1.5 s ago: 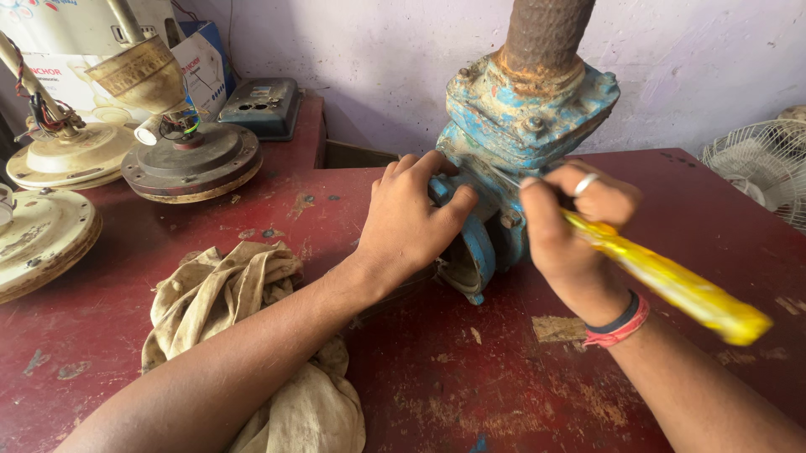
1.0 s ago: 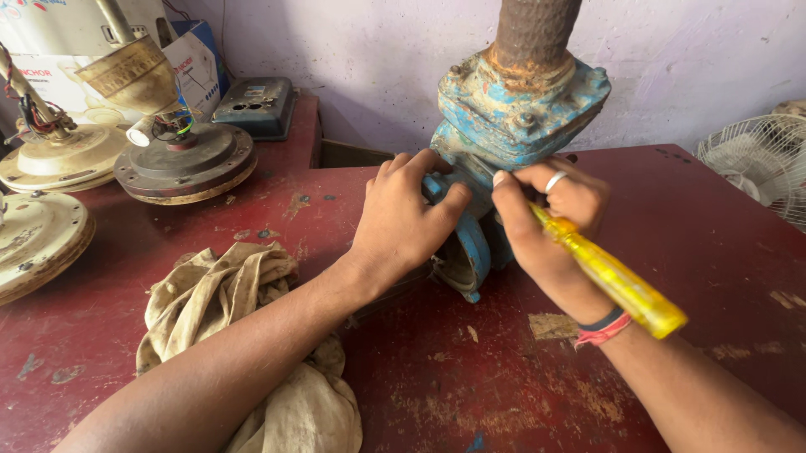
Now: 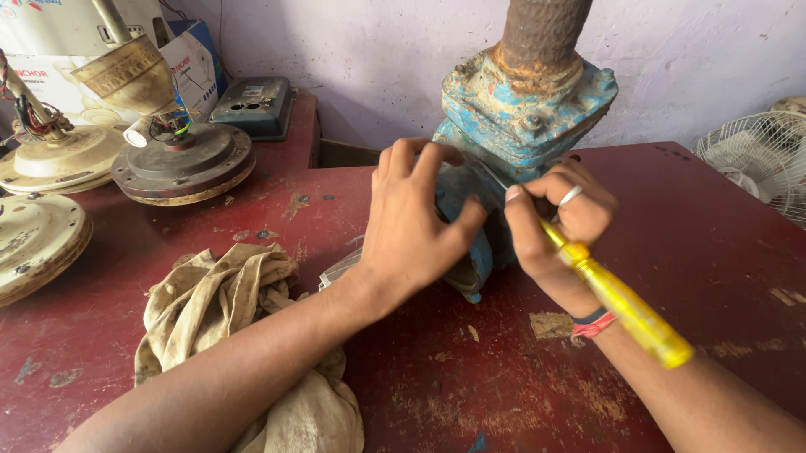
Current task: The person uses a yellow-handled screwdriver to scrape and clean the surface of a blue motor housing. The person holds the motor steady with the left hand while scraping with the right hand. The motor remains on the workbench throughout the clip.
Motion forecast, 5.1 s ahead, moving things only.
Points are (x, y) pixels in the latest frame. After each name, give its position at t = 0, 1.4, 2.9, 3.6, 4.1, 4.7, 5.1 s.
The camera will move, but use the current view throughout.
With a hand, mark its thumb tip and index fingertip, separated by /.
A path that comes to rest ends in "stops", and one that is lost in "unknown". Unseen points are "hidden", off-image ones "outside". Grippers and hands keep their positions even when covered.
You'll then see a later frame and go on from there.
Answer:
yellow-handled screwdriver: (587, 268) (619, 223) (614, 254) (611, 236) (607, 234) (594, 247) (598, 248)
left hand: (472, 204)/(452, 159) (483, 206)/(437, 134) (475, 203)/(426, 135) stops
right hand: (521, 185)/(529, 198) (522, 183)/(525, 178) (520, 189)/(527, 193) (512, 184)/(519, 182) (511, 175)/(518, 181) (499, 173)/(507, 182) (510, 171)/(517, 195)

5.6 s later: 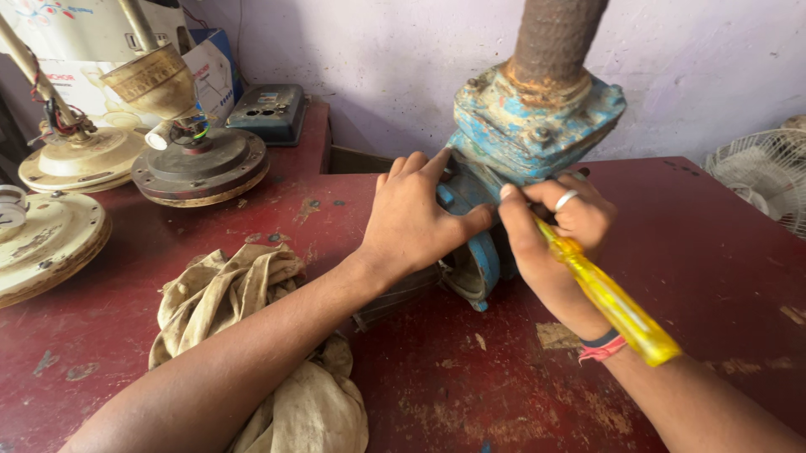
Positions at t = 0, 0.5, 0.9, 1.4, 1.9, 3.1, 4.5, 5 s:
yellow-handled screwdriver: (579, 264) (549, 300) (575, 290) (644, 240) (652, 239) (664, 242) (678, 219) (689, 206)
left hand: (486, 218)/(442, 151) (482, 209)/(434, 135) (480, 207)/(429, 142) (493, 218)/(444, 149) (489, 218)/(440, 143) (482, 213)/(442, 142) (476, 210)/(437, 142) (471, 208)/(436, 143)
right hand: (514, 191)/(523, 208) (497, 201)/(512, 208) (501, 213)/(514, 215) (543, 201)/(549, 196) (554, 193)/(557, 185) (566, 199)/(572, 196) (565, 196)/(564, 183) (576, 189)/(576, 175)

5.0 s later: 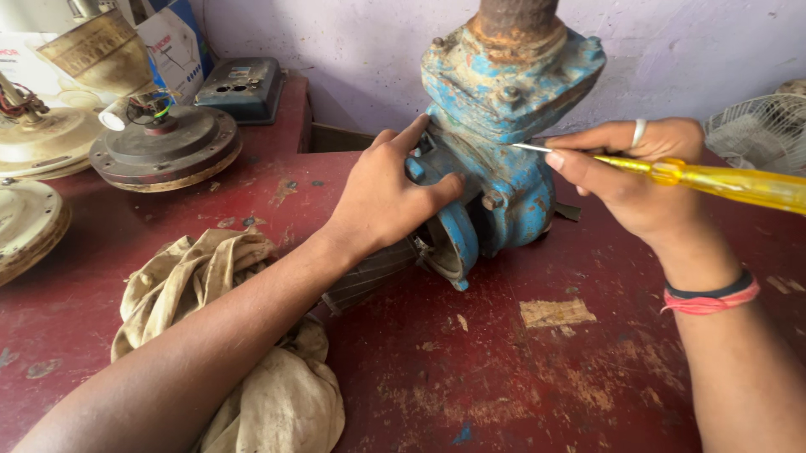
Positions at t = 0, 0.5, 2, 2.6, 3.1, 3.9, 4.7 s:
yellow-handled screwdriver: (684, 175) (683, 171) (660, 190) (657, 202) (611, 225) (617, 233) (645, 231)
right hand: (565, 161)/(565, 146) (541, 163)/(541, 146) (535, 166)/(534, 157) (527, 165)/(529, 167) (522, 176)/(525, 173) (524, 166)/(529, 169) (517, 167)/(525, 175)

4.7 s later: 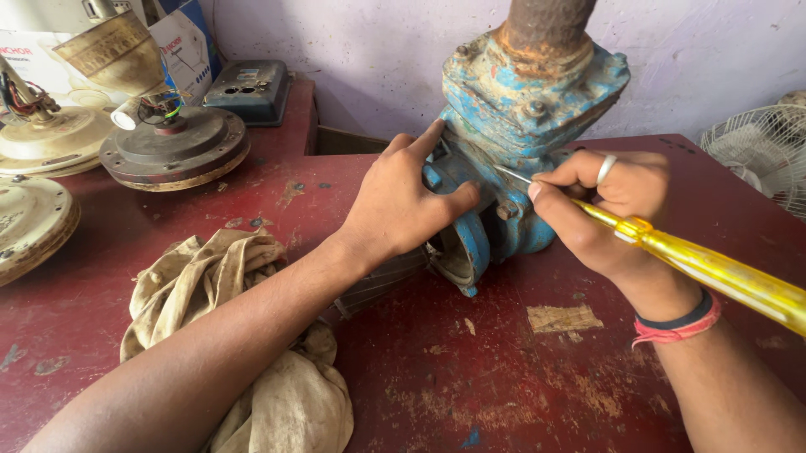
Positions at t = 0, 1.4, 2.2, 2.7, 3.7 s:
yellow-handled screwdriver: (651, 240) (620, 255) (612, 238) (644, 236) (756, 234)
left hand: (472, 195)/(429, 118) (477, 200)/(433, 119) (478, 199)/(431, 118) (474, 197)/(428, 117) (460, 176)/(425, 115)
right hand: (525, 173)/(533, 182) (520, 179)/(530, 184) (529, 174)/(532, 170) (532, 169)/(536, 178) (702, 139)/(677, 150)

